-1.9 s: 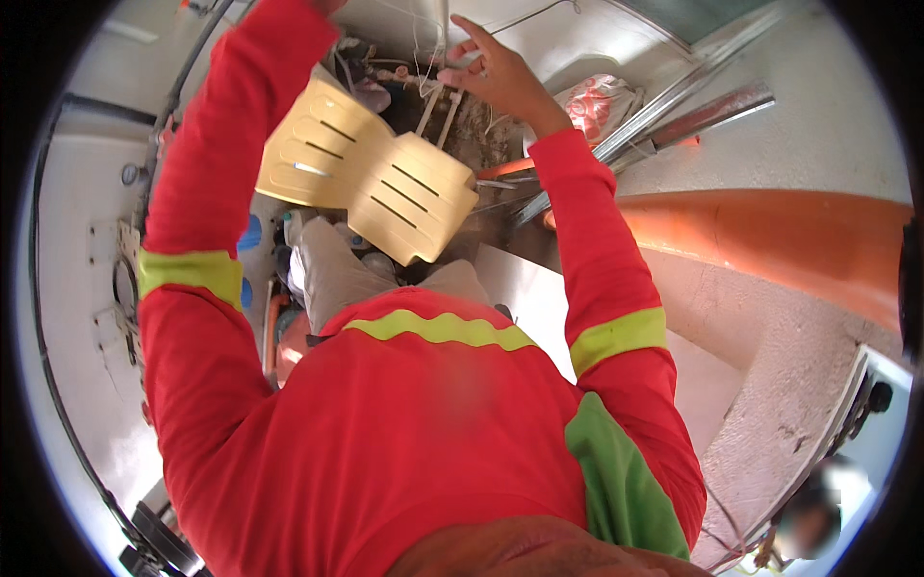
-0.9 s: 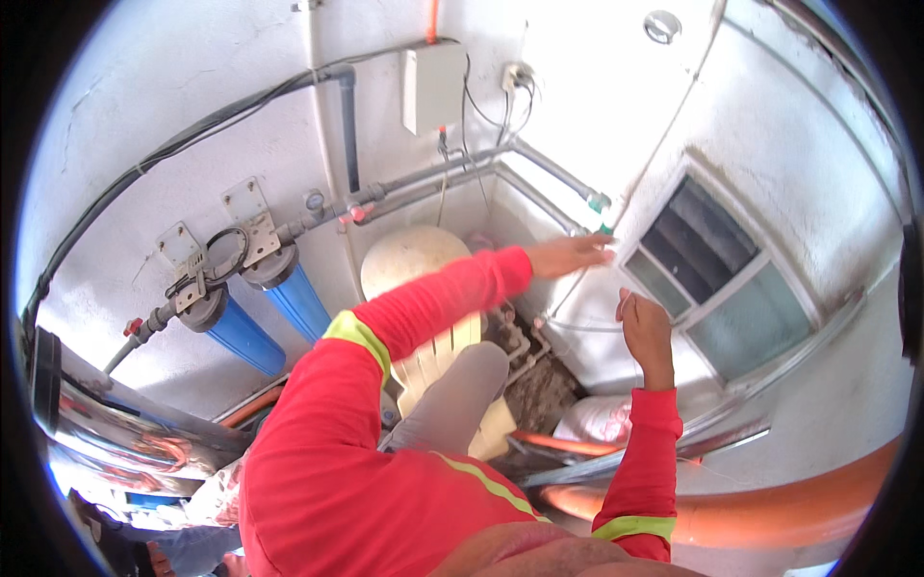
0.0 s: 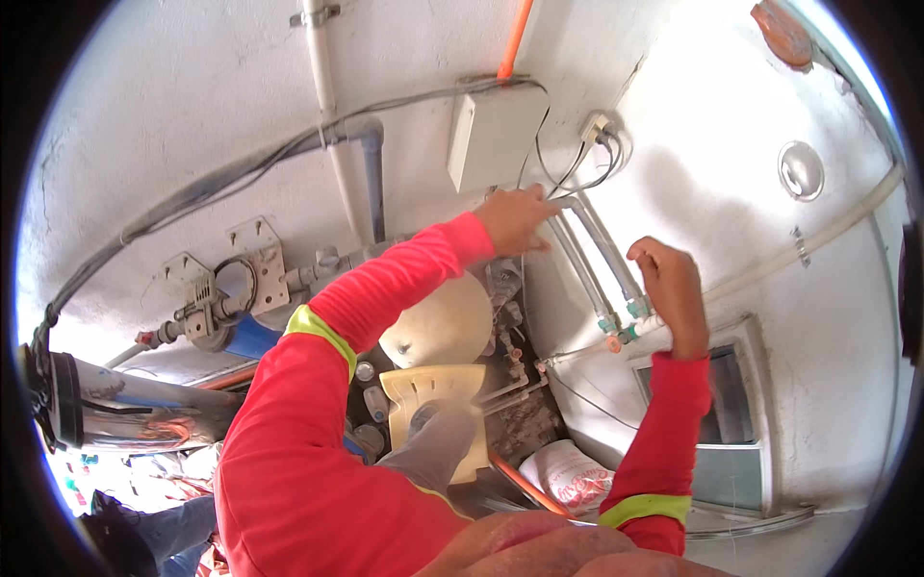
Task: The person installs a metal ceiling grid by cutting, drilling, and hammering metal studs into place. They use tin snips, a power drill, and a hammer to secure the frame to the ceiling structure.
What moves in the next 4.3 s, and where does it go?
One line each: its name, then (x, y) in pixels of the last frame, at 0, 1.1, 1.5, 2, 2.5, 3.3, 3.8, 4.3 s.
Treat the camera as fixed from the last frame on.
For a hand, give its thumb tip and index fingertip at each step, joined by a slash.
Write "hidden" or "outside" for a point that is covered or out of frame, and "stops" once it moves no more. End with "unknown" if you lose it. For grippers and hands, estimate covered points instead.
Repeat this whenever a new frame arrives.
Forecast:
thin white string: hidden (533, 43) (546, 23) hidden hidden (410, 113) hidden hidden
left hand: (555, 245)/(559, 210) outside outside unknown
right hand: (639, 251)/(635, 255) (496, 193)/(477, 74) (856, 144)/(774, 97) (856, 495)/(862, 415) (698, 496)/(679, 481) (655, 455)/(638, 449) (658, 459)/(650, 451) (736, 446)/(726, 430)

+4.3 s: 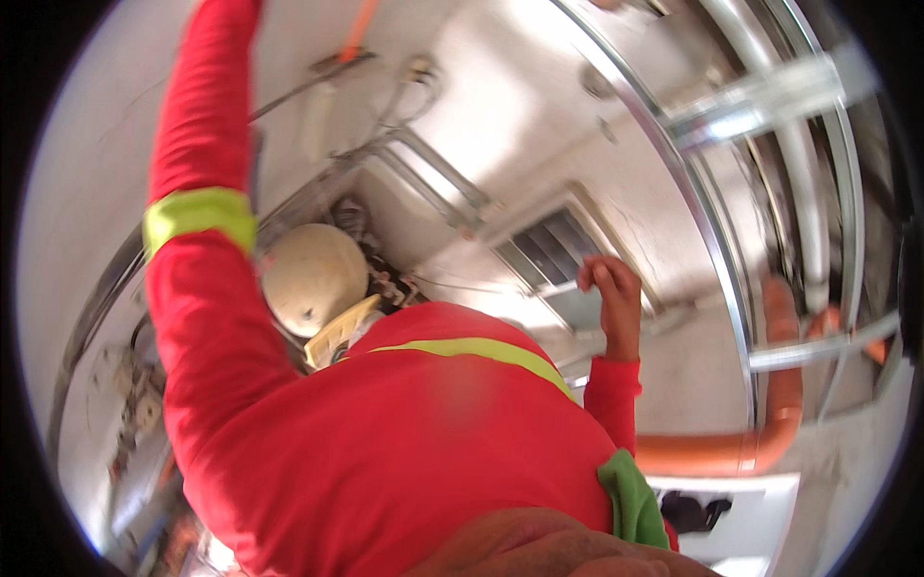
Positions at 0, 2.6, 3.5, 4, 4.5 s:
thin white string: hidden (328, 190) (393, 206) (664, 211) (679, 245)
right hand: (596, 265)/(586, 259) (697, 197)/(700, 185) (680, 191)/(678, 183) (677, 194)/(674, 185) (671, 204)/(671, 196)

